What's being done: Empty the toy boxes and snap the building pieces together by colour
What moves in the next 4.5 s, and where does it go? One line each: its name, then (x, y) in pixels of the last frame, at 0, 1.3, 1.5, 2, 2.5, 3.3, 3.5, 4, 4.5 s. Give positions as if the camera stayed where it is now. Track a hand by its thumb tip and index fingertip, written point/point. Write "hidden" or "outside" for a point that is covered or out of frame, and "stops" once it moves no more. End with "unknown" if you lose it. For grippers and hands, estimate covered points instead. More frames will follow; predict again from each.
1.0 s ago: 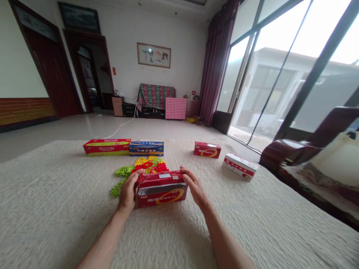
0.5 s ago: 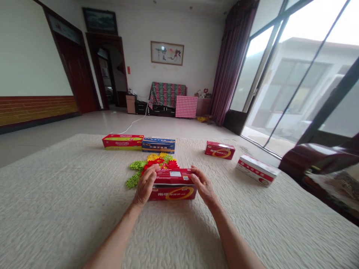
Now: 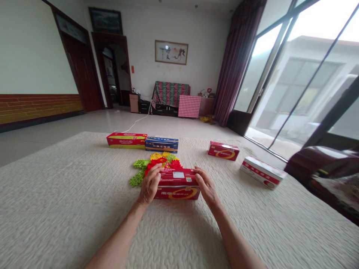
red cardboard box: (177, 184) (174, 185) (175, 184) (175, 183) (175, 184) (204, 161) (204, 156) (198, 154) (194, 147)
left hand: (158, 173)/(164, 169) (157, 173)/(161, 170) (158, 175)/(162, 171) (157, 176)/(162, 171) (157, 176)/(163, 170) (194, 165)/(196, 151) (195, 159)/(198, 148) (193, 157)/(200, 152) (193, 149)/(198, 146)
right hand: (198, 174)/(193, 171) (197, 186)/(193, 173) (197, 186)/(192, 173) (195, 188)/(191, 174) (191, 191)/(189, 174) (215, 166)/(219, 157) (211, 165)/(215, 157) (210, 164)/(211, 157) (204, 168)/(203, 157)

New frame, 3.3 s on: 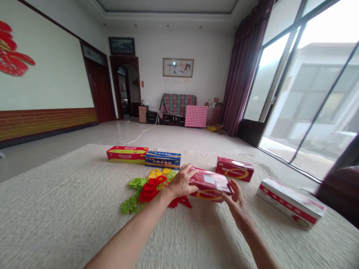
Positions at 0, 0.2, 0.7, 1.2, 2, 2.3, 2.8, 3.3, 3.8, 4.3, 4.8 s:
red cardboard box: (209, 185) (209, 177) (202, 174) (198, 164) stops
blue cardboard box: (163, 159) (163, 159) (163, 159) (163, 159) (164, 160) (164, 161) (169, 154) (173, 195) (180, 223) (177, 227) (176, 227)
left hand: (197, 189)/(200, 172) (198, 180)/(202, 166) (197, 177)/(205, 171) (197, 166)/(203, 163) (162, 163)/(166, 153) (158, 161)/(164, 152) unknown
right hand: (223, 192)/(229, 180) (218, 190)/(223, 178) (217, 187)/(219, 178) (210, 191)/(209, 177) (194, 178)/(189, 168) (175, 169)/(175, 159) (177, 174)/(178, 163) (186, 198)/(189, 186) (191, 229)/(192, 212) (192, 235)/(187, 207) (193, 230)/(184, 208)

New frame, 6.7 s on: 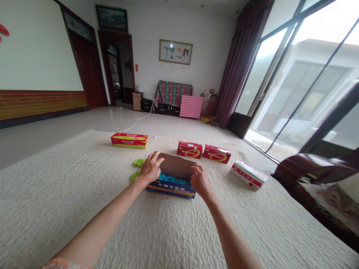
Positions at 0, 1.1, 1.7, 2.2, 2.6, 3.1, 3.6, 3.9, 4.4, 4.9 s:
blue cardboard box: (173, 180) (172, 181) (172, 183) (172, 186) (171, 185) (166, 161) (162, 154) (160, 150) (154, 145) (159, 150)
bunch of blue building pieces: (172, 179) (172, 179) (170, 182) (169, 183) (168, 183) (162, 162) (157, 153) (154, 156) (150, 161) (138, 172)
left hand: (158, 167)/(164, 160) (150, 169)/(153, 166) (150, 176)/(155, 170) (149, 176)/(153, 171) (149, 175)/(153, 170) (144, 154)/(148, 148) (140, 150)/(144, 146) (137, 150)/(140, 147) (131, 145)/(134, 141) (136, 145)/(140, 140)
right hand: (195, 175)/(189, 169) (196, 182)/(192, 171) (194, 182)/(192, 175) (194, 183)/(193, 177) (193, 182)/(195, 178) (188, 164)/(191, 157) (180, 158)/(179, 155) (177, 157)/(177, 150) (173, 153)/(173, 147) (179, 150)/(178, 151)

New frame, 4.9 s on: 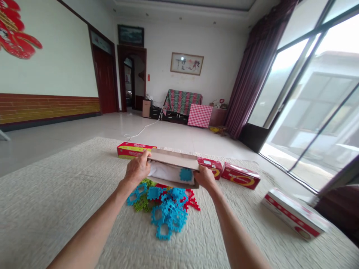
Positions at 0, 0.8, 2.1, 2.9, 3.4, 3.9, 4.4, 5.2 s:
blue cardboard box: (172, 170) (198, 236) (198, 250) (204, 250) (201, 250) (207, 256) (208, 252) (213, 240)
single blue building piece: (186, 175) (221, 248) (220, 265) (232, 239) (172, 187) hidden hidden hidden
left hand: (145, 162)/(149, 156) (160, 218)/(166, 209) (164, 224)/(171, 215) (167, 223)/(173, 211) (170, 224)/(166, 220) (163, 213)/(168, 202) (170, 224)/(173, 212) (179, 218)/(178, 204)
right hand: (196, 171)/(195, 170) (232, 238)/(232, 239) outside/(219, 254) (236, 248)/(221, 226) (177, 192)/(175, 180) (250, 221)/(245, 208) (263, 238)/(255, 240) (247, 239)/(246, 215)

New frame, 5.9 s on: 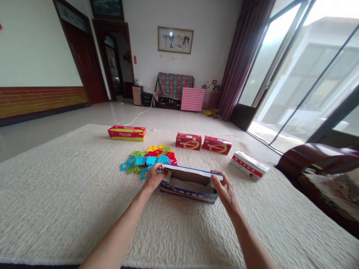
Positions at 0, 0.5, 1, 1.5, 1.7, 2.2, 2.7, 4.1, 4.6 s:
blue cardboard box: (189, 185) (188, 184) (189, 184) (189, 184) (189, 184) (190, 185) (189, 184) (194, 177) (158, 135)
left hand: (166, 171)/(166, 167) (161, 166)/(165, 165) (163, 168)/(165, 167) (164, 170)/(165, 168) (162, 170)/(165, 167) (164, 175)/(167, 168) (164, 176)/(168, 171) (175, 172)/(176, 165) (147, 133)/(149, 130)
right hand: (212, 175)/(211, 173) (210, 180)/(211, 176) (210, 183)/(211, 178) (210, 184)/(211, 179) (210, 184)/(210, 180) (212, 184)/(212, 180) (213, 185)/(212, 184) (212, 187)/(210, 178) (172, 140)/(170, 134)

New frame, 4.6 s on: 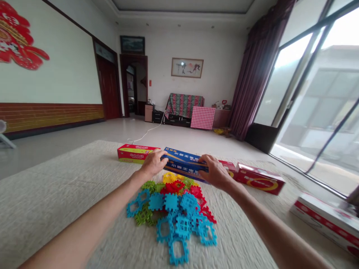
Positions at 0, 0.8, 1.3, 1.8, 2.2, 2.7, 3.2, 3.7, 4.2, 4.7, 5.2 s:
long red and green box: (137, 154) (137, 154) (137, 153) (151, 152) (240, 215) (297, 263) (239, 227) (244, 241) (262, 255) (261, 256) (270, 264)
left hand: (167, 159)/(169, 155) (147, 143)/(150, 141) (126, 147)/(122, 147) (129, 141)/(128, 133) (198, 199)/(198, 181) (237, 245)/(239, 226) (196, 219)/(200, 204) (200, 219)/(200, 204) (202, 230)/(210, 198) (202, 235)/(212, 197) (217, 238)/(220, 208)
right hand: (203, 171)/(200, 163) (185, 159)/(182, 155) (153, 156)/(151, 153) (181, 159)/(184, 150) (291, 234)/(280, 218) outside (281, 246)/(273, 236) (290, 248)/(284, 234) outside/(291, 231) outside/(286, 239) outside/(297, 252)

